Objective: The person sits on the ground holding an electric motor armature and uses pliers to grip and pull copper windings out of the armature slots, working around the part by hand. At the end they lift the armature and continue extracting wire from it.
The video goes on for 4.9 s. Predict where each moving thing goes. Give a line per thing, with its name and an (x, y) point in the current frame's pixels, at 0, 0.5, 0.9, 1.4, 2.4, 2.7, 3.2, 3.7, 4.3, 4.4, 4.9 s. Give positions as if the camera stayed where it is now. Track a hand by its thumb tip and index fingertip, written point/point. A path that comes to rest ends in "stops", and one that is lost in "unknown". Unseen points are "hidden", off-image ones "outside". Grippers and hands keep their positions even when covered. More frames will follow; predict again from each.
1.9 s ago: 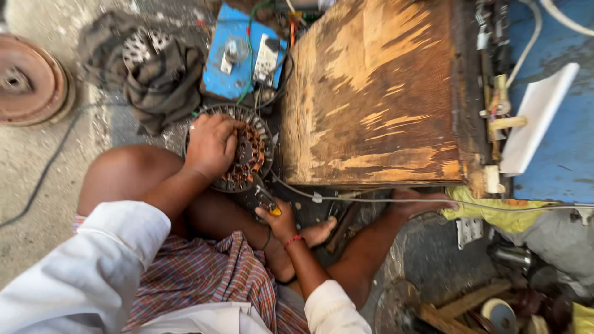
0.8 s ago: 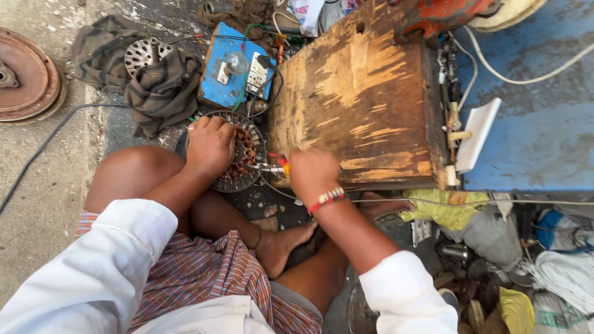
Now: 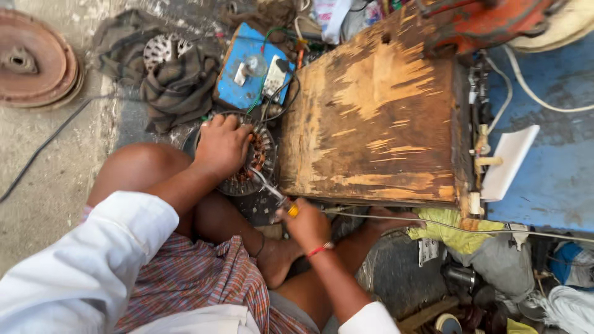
yellow-handled pliers: (277, 194) (270, 160) (285, 183) (276, 192) (276, 192) (266, 197) (253, 196) (262, 195) (264, 191) (258, 191) (254, 188)
round motor armature with copper windings: (235, 155) (237, 155) (237, 153) (235, 154) (234, 152) (232, 154) (226, 148) (228, 148) (225, 147) stops
left hand: (250, 139)/(252, 128) (248, 136)/(251, 126) (247, 133)/(251, 124) (245, 138)/(249, 127) (246, 134)/(250, 123) (242, 137)/(247, 127) (233, 132)/(246, 122) (237, 134)/(248, 123) (233, 131)/(244, 121) (232, 131)/(243, 119) (240, 123)/(250, 113)
right hand: (280, 213)/(296, 212) (287, 145)/(289, 146) (303, 198)/(315, 191) (277, 211)/(292, 209) (275, 210)/(293, 209) (259, 209)/(274, 208) (235, 198)/(242, 194) (263, 210)/(283, 213) (256, 203)/(270, 201) (250, 199)/(266, 198) (244, 201)/(253, 200)

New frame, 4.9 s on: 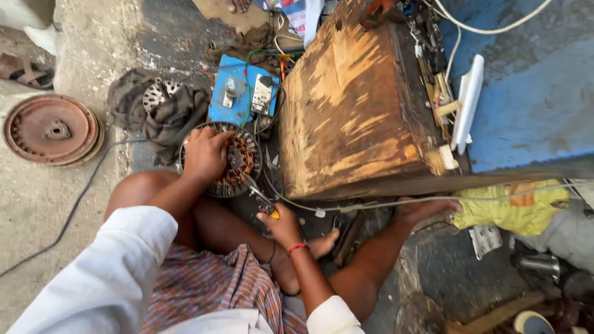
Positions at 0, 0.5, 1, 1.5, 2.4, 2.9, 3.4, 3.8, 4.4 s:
yellow-handled pliers: (263, 198) (272, 194) (271, 188) (269, 193) (266, 193) (266, 187) (258, 189) (252, 192) (260, 188)
round motor armature with copper windings: (222, 160) (223, 155) (223, 155) (223, 155) (220, 153) (220, 153) (217, 152) stops
left hand: (228, 138)/(236, 127) (265, 214)/(263, 203) (270, 204)/(276, 197) (266, 200)/(271, 200) (231, 133)/(233, 125) (229, 136)/(232, 126) (223, 128)/(227, 122) stops
right hand: (254, 211)/(264, 209) (273, 216)/(286, 213) (274, 211)/(288, 210) (276, 228)/(279, 221) (277, 217)/(281, 213) (280, 211)/(285, 206) (263, 209)/(272, 208) (245, 199)/(255, 200) (263, 211)/(280, 216)

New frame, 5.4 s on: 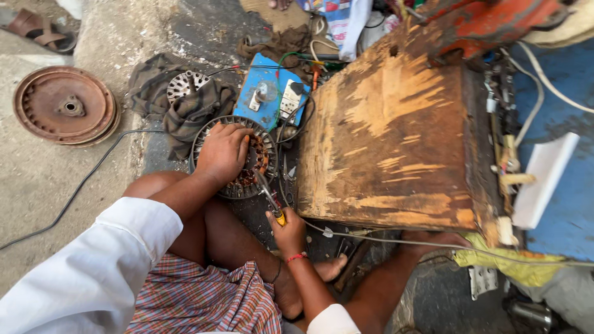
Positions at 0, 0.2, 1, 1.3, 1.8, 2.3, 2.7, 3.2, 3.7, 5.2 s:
yellow-handled pliers: (271, 199) (262, 178) (288, 204) (290, 199) (296, 197) (294, 191) (288, 198) (285, 197) (289, 197) (274, 214)
left hand: (248, 136)/(252, 130) (245, 139)/(248, 130) (257, 143)/(261, 126) (257, 138)/(259, 129) (255, 141)/(256, 129) (261, 133)/(263, 124) (259, 133)/(259, 130) (260, 128)/(258, 129) (257, 129)/(256, 129) (261, 142)/(256, 144)
right hand: (263, 207)/(274, 209) (251, 185)/(260, 189) (290, 233)/(295, 227) (294, 224)/(302, 210) (310, 221)/(320, 213) (311, 211)/(323, 207) (291, 225)/(308, 225) (283, 225)/(295, 225) (290, 220)/(305, 216) (275, 230)/(287, 233)

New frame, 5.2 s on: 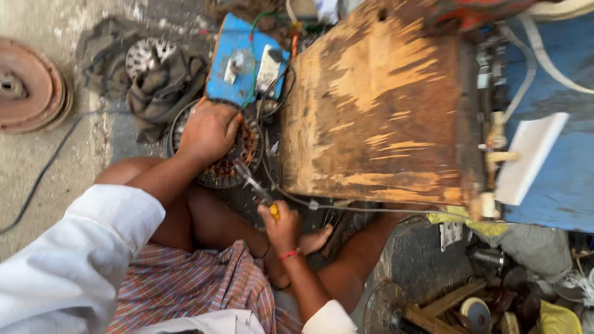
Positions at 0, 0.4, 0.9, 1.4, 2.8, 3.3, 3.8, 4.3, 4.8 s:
yellow-handled pliers: (259, 190) (257, 179) (259, 186) (266, 184) (269, 180) (266, 177) (268, 171) (275, 167) (269, 176)
left hand: (241, 117)/(235, 120) (239, 117)/(237, 109) (236, 116)/(233, 104) (232, 115)/(231, 106) (232, 116)/(232, 107) (236, 112)/(235, 102) (232, 110)/(231, 101) (232, 112)/(232, 103) (236, 115)/(237, 105)
right hand: (261, 206)/(273, 207) (272, 210)/(271, 196) (268, 212)/(273, 211) (278, 207)/(287, 196) (279, 203)/(288, 190) (275, 200)/(285, 189) (278, 192)/(290, 188) (285, 188)/(303, 185) (277, 195)/(290, 191)

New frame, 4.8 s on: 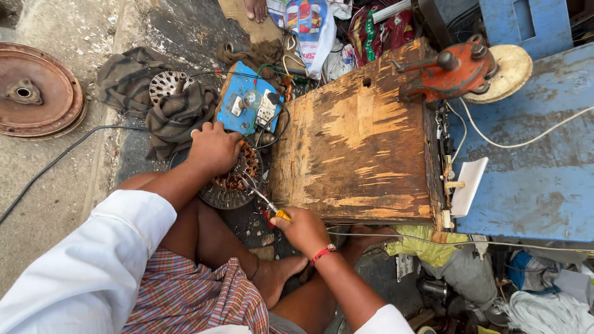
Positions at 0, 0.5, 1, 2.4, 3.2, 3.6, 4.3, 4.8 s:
yellow-handled pliers: (265, 199) (274, 190) (273, 184) (266, 198) (264, 205) (261, 209) (267, 204) (279, 198)
round motor armature with copper windings: (226, 172) (227, 174) (227, 171) (225, 173) (227, 173) (224, 171) (225, 173) (234, 181)
left hand: (240, 144)/(240, 136) (243, 144)/(242, 138) (242, 140)/(241, 133) (238, 145)/(236, 137) (248, 149)/(242, 143) (240, 197)/(245, 145) (240, 200)/(250, 153) (245, 207)/(261, 165)
right hand: (273, 217)/(282, 214) (283, 211)/(299, 208) (286, 205)/(304, 199) (269, 220)/(286, 221) (265, 228)/(278, 228) (261, 231)/(275, 235) (273, 228)/(291, 229) (290, 221)/(305, 206)

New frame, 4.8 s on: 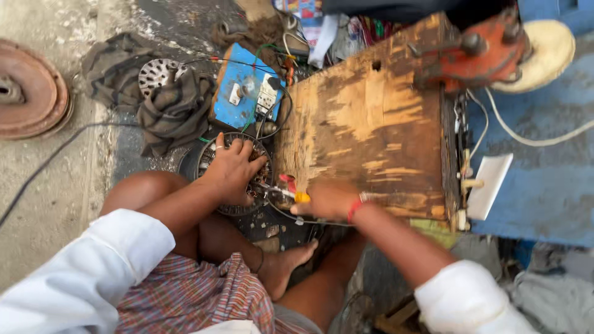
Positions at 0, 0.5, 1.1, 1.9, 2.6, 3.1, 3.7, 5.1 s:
yellow-handled pliers: (283, 191) (265, 210) (257, 212) (268, 197) (273, 200) (246, 199) (287, 222) (266, 215)
round motor armature with copper windings: (236, 174) (232, 173) (227, 173) (227, 169) (230, 170) (227, 165) (232, 174) (225, 169)
left hand: (248, 201)/(263, 156) (242, 200)/(259, 155) (235, 201)/(253, 156) (238, 196)/(255, 148) (244, 195)/(257, 148) (234, 194)/(251, 146) (207, 197)/(220, 183) (222, 198)/(233, 144)
right hand: (295, 215)/(310, 198) (268, 233)/(285, 234) (258, 231)/(273, 227) (278, 221)/(292, 211) (276, 219)/(296, 213) (243, 204)/(255, 197) (287, 248)/(293, 244) (273, 238)/(275, 215)

